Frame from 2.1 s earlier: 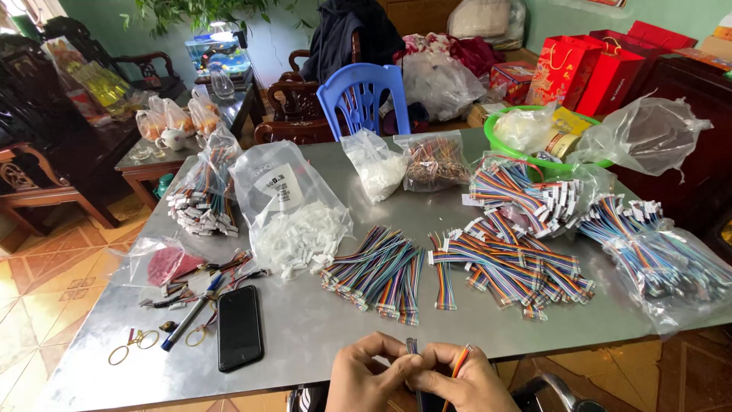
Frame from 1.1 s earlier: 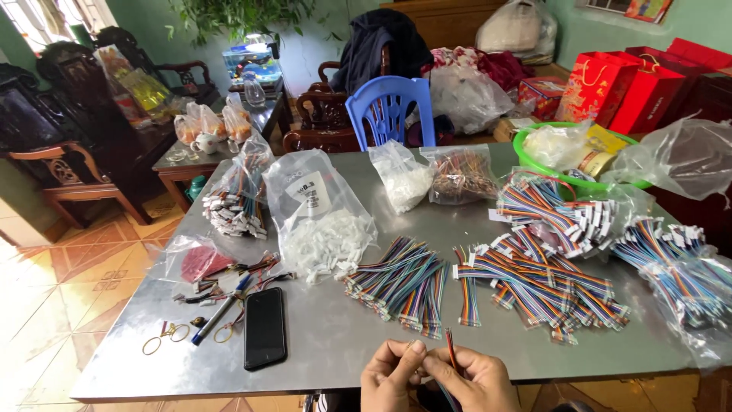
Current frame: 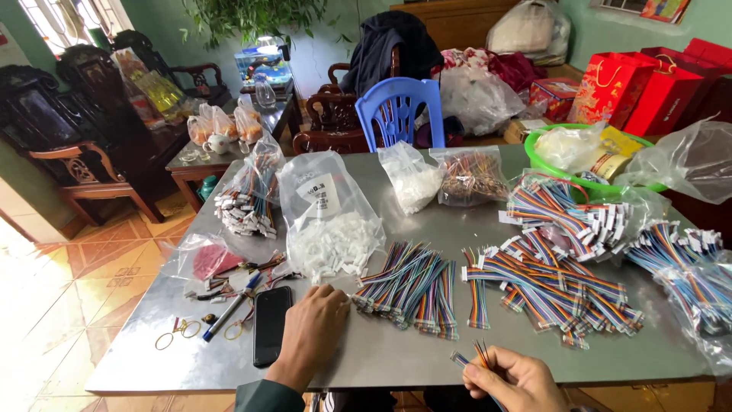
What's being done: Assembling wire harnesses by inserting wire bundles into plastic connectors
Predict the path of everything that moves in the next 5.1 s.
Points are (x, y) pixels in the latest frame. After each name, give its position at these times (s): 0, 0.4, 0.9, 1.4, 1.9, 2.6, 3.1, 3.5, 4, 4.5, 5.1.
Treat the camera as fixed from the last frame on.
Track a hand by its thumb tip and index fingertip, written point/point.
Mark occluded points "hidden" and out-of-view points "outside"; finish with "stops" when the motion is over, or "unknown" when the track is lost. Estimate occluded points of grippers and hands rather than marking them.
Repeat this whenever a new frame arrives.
multicolored ribbon wire bundle: (480, 365) (480, 366) (477, 365) (470, 358) (460, 358) (458, 361) (456, 361) (456, 362) (458, 362) (467, 368) (456, 361)
small white plastic connector: hidden (344, 311) (345, 319) (385, 340) (430, 348) (432, 352) stops
left hand: (346, 303)/(340, 310) (340, 328)/(344, 306) (356, 320)/(341, 317) (394, 347)/(393, 334) (427, 348)/(436, 329) (428, 346)/(438, 334) (428, 347)/(436, 335) (429, 349)/(437, 337) (428, 350)/(439, 339) (429, 360)/(441, 340) (431, 360)/(442, 342)
right hand: (469, 369)/(473, 383) (472, 368)/(478, 387) (467, 371)/(473, 389) (464, 361)/(474, 380) (453, 364)/(459, 378) (450, 367)/(456, 382) (449, 368)/(454, 382) (448, 369)/(455, 383) (450, 368)/(455, 382) (456, 366)/(457, 376) (449, 363)/(445, 377)

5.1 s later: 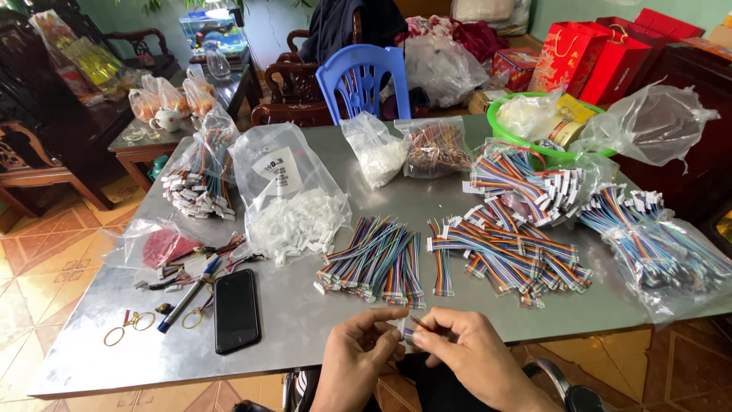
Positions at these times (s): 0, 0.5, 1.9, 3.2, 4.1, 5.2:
multicolored ribbon wire bundle: (421, 332) (421, 332) (412, 337) (430, 344) (415, 365) (424, 362)
small white plastic connector: (401, 327) (400, 329) (399, 333) (414, 293) hidden (402, 333)
left hand: (397, 333)/(408, 314) (397, 334)/(407, 317) (393, 322)/(391, 341) (404, 381)/(412, 374) (403, 331)/(400, 329) (396, 331)/(403, 320)
right hand: (414, 335)/(411, 348) (415, 341)/(414, 352) (406, 341)/(405, 354) (434, 320)/(436, 332) (412, 343)/(409, 352) (421, 340)/(423, 352)

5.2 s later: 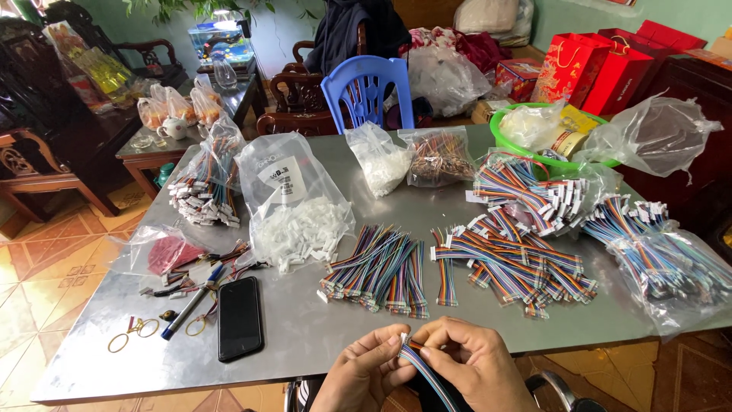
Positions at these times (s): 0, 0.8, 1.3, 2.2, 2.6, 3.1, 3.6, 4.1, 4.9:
multicolored ribbon wire bundle: (426, 372) (433, 372) (436, 373) (428, 364) (419, 353) (422, 337) (500, 282) stops
small white plastic connector: (404, 342) (409, 341) (411, 342) (404, 341) (404, 344) (391, 325) (451, 263) stops
multicolored ribbon wire bundle: hidden hidden hidden hidden hidden hidden hidden (366, 222) (423, 322)
left hand: (398, 341)/(405, 330) (409, 351)/(410, 333) (411, 351)/(410, 337) (405, 347)/(404, 333) (406, 351)/(404, 336) (388, 335)/(384, 320) (357, 277)/(360, 281) (367, 258)/(356, 246) (417, 349)/(395, 321)
right hand: (423, 350)/(425, 363) (430, 350)/(435, 364) (430, 349)/(438, 366) (424, 348)/(421, 355) (420, 350)/(424, 362) (443, 357)/(431, 344) (450, 310)/(449, 285) (430, 325)/(427, 306) (424, 344)/(421, 349)

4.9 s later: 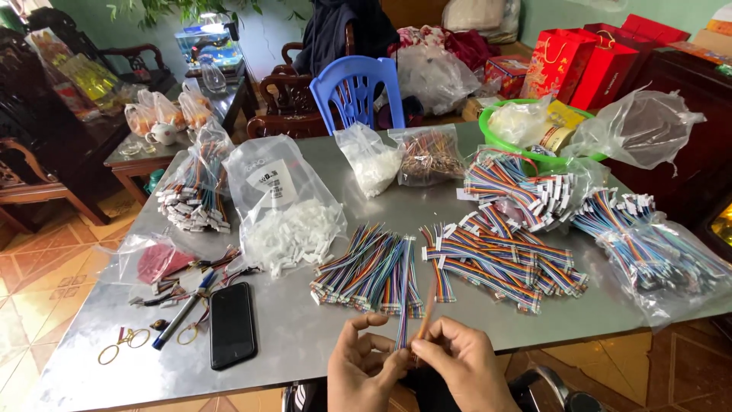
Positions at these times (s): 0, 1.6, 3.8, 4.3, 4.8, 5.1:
multicolored ribbon wire bundle: (414, 320) (443, 350) (427, 335) (440, 337) (453, 339) (461, 341)
handful of white connectors: hidden hidden (286, 243) (303, 250) (306, 263) (311, 280)
left hand: (409, 348)/(386, 321) (392, 365)/(407, 353) (306, 260)/(304, 259) (310, 252)/(302, 241) (317, 282)/(314, 280) (316, 307)/(324, 303)
right hand: (416, 342)/(413, 348) (430, 328)/(432, 342) (421, 345)/(424, 356) unknown

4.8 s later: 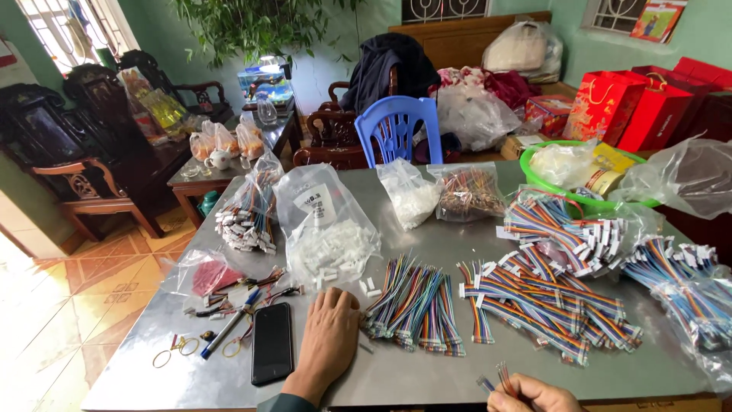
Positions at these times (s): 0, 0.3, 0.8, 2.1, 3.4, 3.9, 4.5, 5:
multicolored ribbon wire bundle: (493, 386) (502, 388) (447, 366) (441, 379) (440, 381) (444, 376) (442, 379) (441, 382)
small white plastic connector: hidden hidden (394, 358) (419, 372) (420, 373) (424, 370) (425, 374) (424, 378)
handful of white connectors: (349, 292) (353, 309) (347, 311) stops
left hand: (357, 311)/(355, 309) (356, 336)/(364, 333) (394, 361)/(393, 357) (413, 369)/(420, 360) (414, 369)/(420, 361) (421, 380)/(426, 360) (422, 381)/(426, 366) (423, 382)/(427, 368)

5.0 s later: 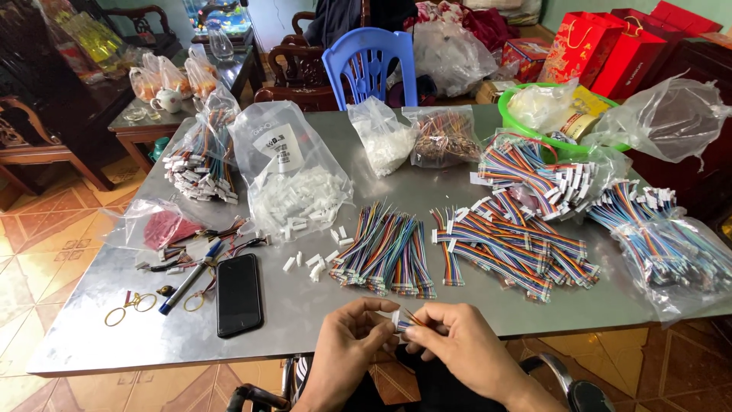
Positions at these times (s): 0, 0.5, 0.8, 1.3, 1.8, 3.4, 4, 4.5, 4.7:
multicolored ribbon wire bundle: (413, 323) (416, 326) (417, 323) (408, 322) (407, 323) (437, 327) (422, 369) (421, 361) (419, 362)
small white plastic connector: (396, 320) (392, 318) (396, 320) (398, 313) (397, 313) (431, 276) hidden hidden hidden
left hand: (394, 324)/(398, 311) (392, 323)/(396, 309) (391, 320)/(397, 307) (394, 316)/(396, 330) (390, 312)/(389, 330) (413, 354)/(425, 357) (418, 333)/(410, 336) (413, 323)/(405, 332) (416, 328)/(405, 334)
right hand: (405, 328)/(407, 342) (404, 329)/(402, 340) (406, 325)/(413, 341) (402, 327)/(404, 341) (400, 330)/(402, 344) (440, 306)/(442, 317) (409, 348)/(427, 362) (414, 331)/(414, 343) (416, 331)/(419, 345)

